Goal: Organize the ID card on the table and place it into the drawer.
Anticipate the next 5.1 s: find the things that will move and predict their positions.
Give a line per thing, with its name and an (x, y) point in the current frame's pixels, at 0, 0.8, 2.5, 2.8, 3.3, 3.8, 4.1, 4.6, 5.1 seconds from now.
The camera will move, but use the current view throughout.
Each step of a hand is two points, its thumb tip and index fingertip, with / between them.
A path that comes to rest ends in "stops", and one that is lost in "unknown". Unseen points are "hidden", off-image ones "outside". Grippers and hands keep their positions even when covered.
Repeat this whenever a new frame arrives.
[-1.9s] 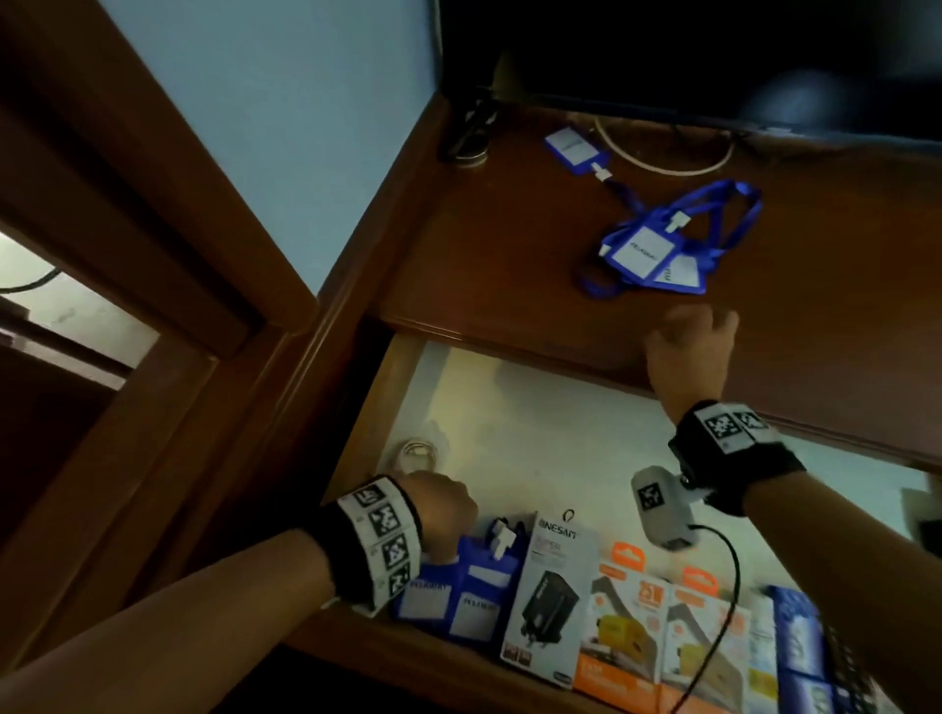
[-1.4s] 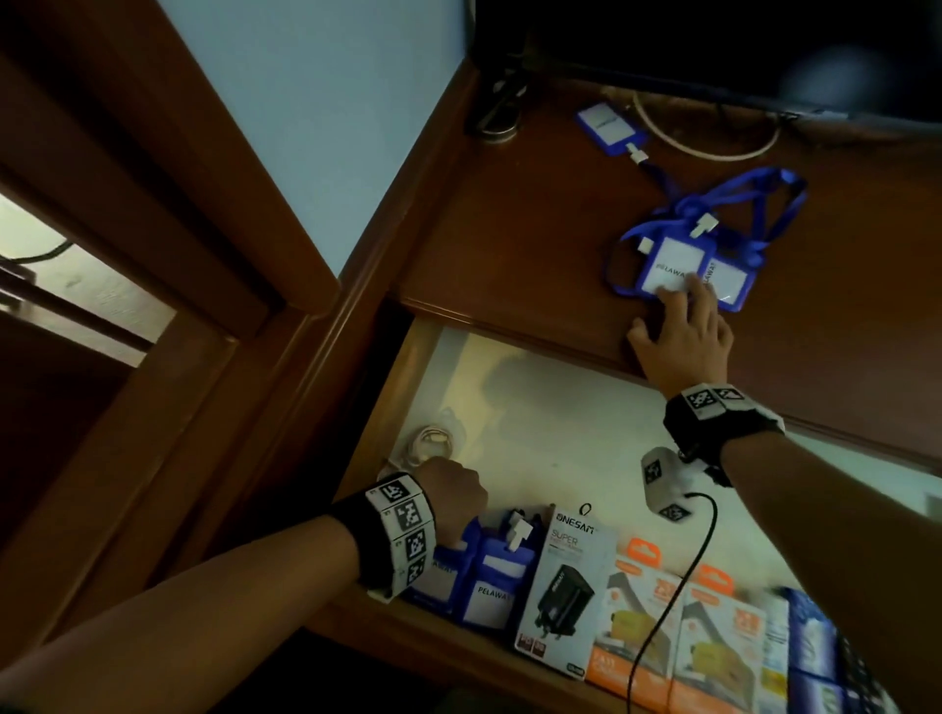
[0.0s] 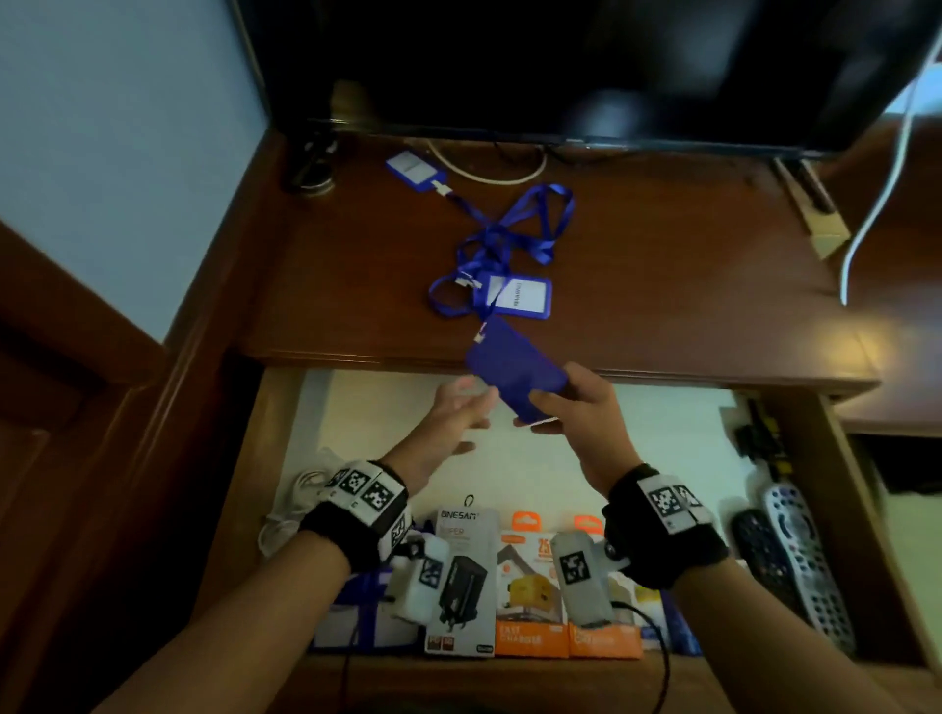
blue ID card holder with lanyard: (517, 371) (526, 472) (368, 378) (382, 339) (383, 335) (371, 356) (423, 368) (570, 442) (599, 508)
blue ID card holder with lanyard: (518, 296) (518, 296) (579, 289) (582, 323) (578, 323) (531, 315) (545, 315) stops
left hand: (497, 386)/(481, 378) (535, 467)/(546, 411) (366, 369)/(352, 354) (386, 330)/(371, 306) (398, 319)/(375, 289) (376, 338)/(361, 310) (430, 363)/(424, 323) (579, 444)/(594, 403) (626, 504)/(636, 464)
right hand: (535, 397)/(539, 394) (558, 375)/(532, 366) (598, 272)/(604, 262) (584, 367)/(594, 360) (587, 342)/(602, 350) (554, 337)/(545, 301) (522, 335)/(541, 325) (584, 452)/(571, 410) (714, 457)/(714, 482)

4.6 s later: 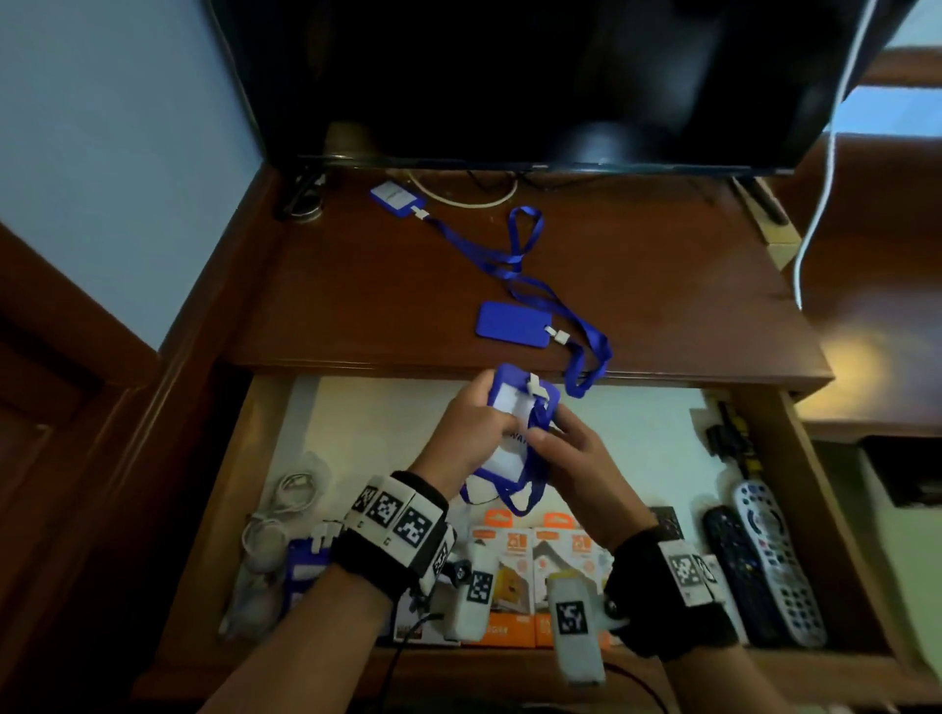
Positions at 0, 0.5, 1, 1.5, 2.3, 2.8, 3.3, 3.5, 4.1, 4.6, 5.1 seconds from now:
blue ID card holder with lanyard: (517, 427) (551, 490) (545, 491) (489, 500) (454, 596) (479, 587) (474, 629) (481, 597) (474, 582) (503, 545) (501, 561)
left hand: (522, 427)/(533, 388) (565, 480)/(573, 443) (550, 474)/(548, 450) (489, 486)/(483, 454) (434, 574)/(435, 540) (448, 565)/(456, 557) (444, 601)/(462, 590) (445, 586)/(466, 573) (446, 600)/(480, 511) (466, 528)/(469, 500) (466, 523)/(462, 541)
right hand: (523, 431)/(516, 397) (652, 439)/(650, 461) (596, 473)/(576, 494) (499, 541)/(491, 528) (480, 618)/(476, 621) (498, 561)/(516, 591) (525, 544)/(554, 575) (526, 539)/(536, 575) (555, 548)/(559, 600) (566, 533)/(529, 587) (518, 543)/(512, 555)

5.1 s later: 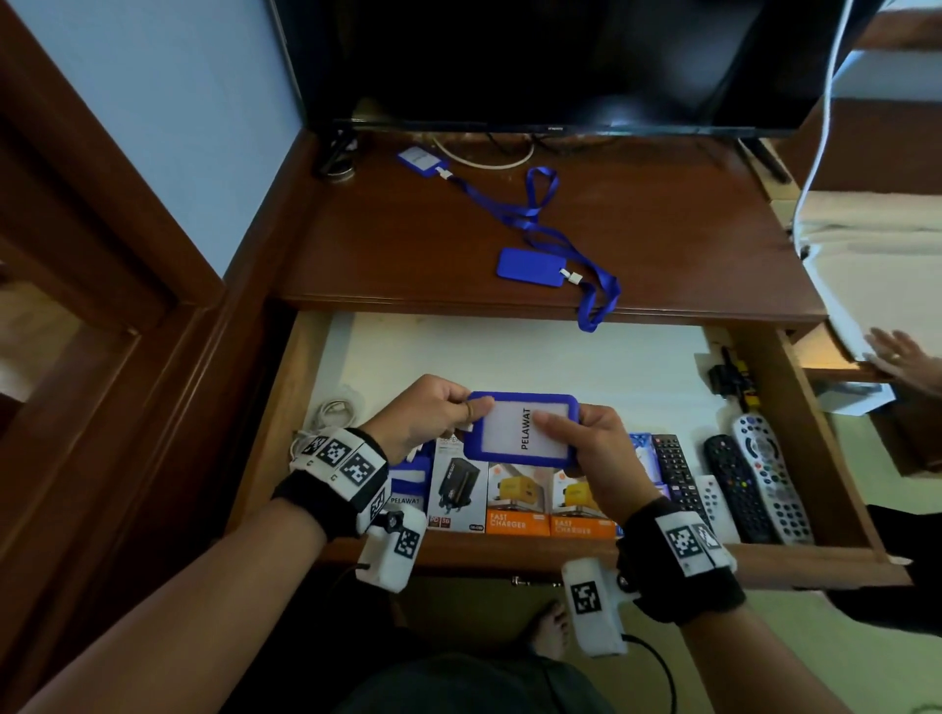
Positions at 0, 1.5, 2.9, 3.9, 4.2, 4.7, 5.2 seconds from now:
blue ID card holder with lanyard: (523, 430) (530, 457) (550, 403) (553, 365) (496, 399) (488, 394) (387, 398)
left hand: (493, 400)/(490, 417) (510, 451)/(492, 449) (525, 423)/(516, 422) (510, 395)/(528, 383) (459, 414)/(464, 415) (429, 413)/(426, 417) (361, 423)/(356, 419)
right hand: (537, 413)/(531, 424) (544, 446)/(544, 448) (538, 420)/(548, 438) (541, 414)/(544, 419) (560, 503)/(561, 458) (556, 458)/(555, 436) (546, 460)/(544, 442)

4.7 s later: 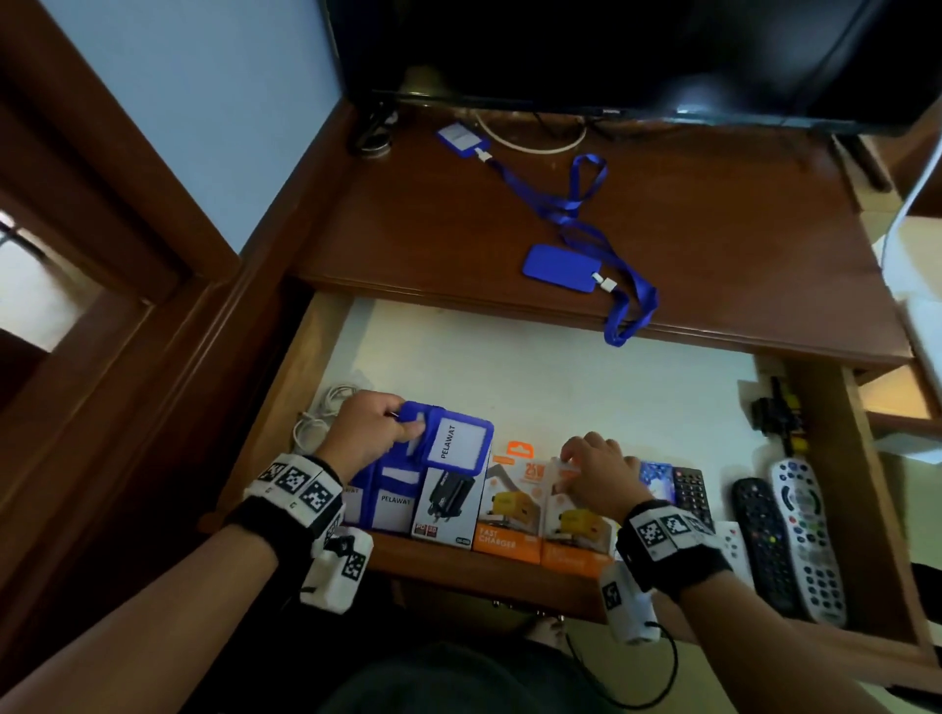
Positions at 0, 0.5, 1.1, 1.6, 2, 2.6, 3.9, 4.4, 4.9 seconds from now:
blue ID card holder with lanyard: (445, 439) (351, 431) (329, 454) (326, 462) (328, 479) stops
blue ID card holder with lanyard: (561, 268) (561, 268) (548, 257) (547, 280) (542, 292) (535, 307) (506, 348) (507, 381) (496, 329)
left hand: (422, 420)/(419, 423) (353, 420)/(349, 414) (360, 455)/(364, 449) (365, 467)/(385, 434) (391, 423)/(396, 410) (493, 334)/(511, 376) (491, 332)/(493, 320) (485, 386)/(493, 359) (464, 347)/(472, 339)
right hand: (558, 480)/(562, 456) (549, 480)/(550, 458) (512, 317)/(550, 261) (556, 317)/(557, 285) (561, 311)/(558, 300) (548, 322)/(553, 309) (517, 367)/(513, 374) (523, 392)/(522, 392) (522, 398)/(533, 422)

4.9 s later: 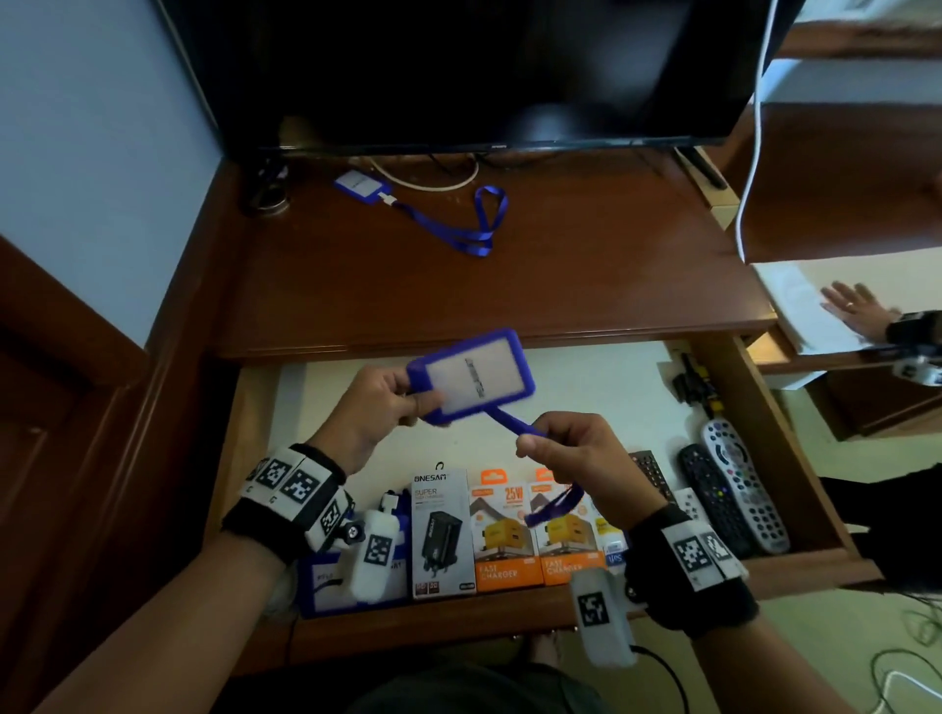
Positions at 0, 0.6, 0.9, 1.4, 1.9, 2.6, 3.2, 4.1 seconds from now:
blue ID card holder with lanyard: (471, 377) (480, 480) (487, 596) (464, 533) (482, 596) (480, 575) (384, 443) (390, 542)
left hand: (435, 398)/(443, 389) (458, 463)/(448, 451) (453, 548)/(459, 531) (428, 491)/(444, 460) (450, 512)/(449, 499) (439, 502)/(458, 473) (362, 447)/(369, 435) (395, 499)/(392, 500)
right hand: (511, 437)/(523, 455) (483, 482)/(475, 509) (495, 489)/(499, 515) (503, 505)/(511, 551) (485, 549)/(495, 596) (471, 513)/(479, 539) (454, 427)/(443, 444) (449, 274)/(466, 242)

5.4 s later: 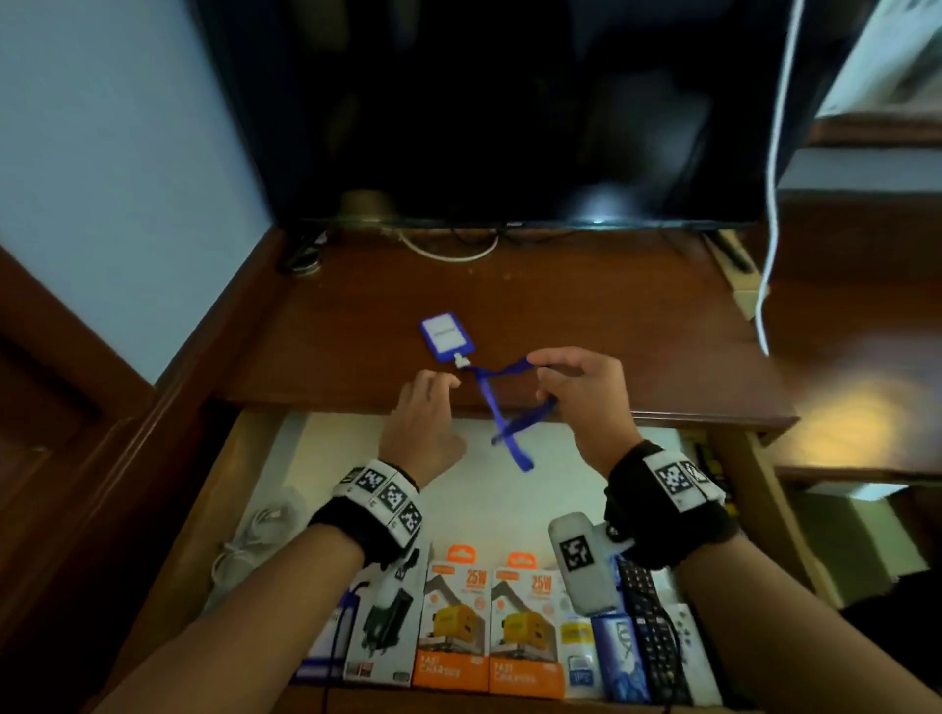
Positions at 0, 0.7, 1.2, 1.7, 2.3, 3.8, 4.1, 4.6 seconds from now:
blue ID card holder with lanyard: (446, 336) (512, 435) (466, 440) (437, 471) (355, 474) (310, 434) (307, 414) (285, 394)
left hand: (456, 431)/(455, 382) (510, 444)/(526, 410) (475, 414)/(475, 415) (441, 431)/(449, 431) (375, 432)/(386, 435) (319, 391)/(323, 391) (309, 369)/(313, 366) (276, 350)/(278, 344)
right hand: (546, 375)/(528, 361) (622, 393)/(589, 375) (671, 412)/(641, 393) (493, 442)/(486, 432) (468, 505)/(467, 520) (471, 482)/(470, 501) (488, 447)/(488, 448) (550, 452)/(561, 467)

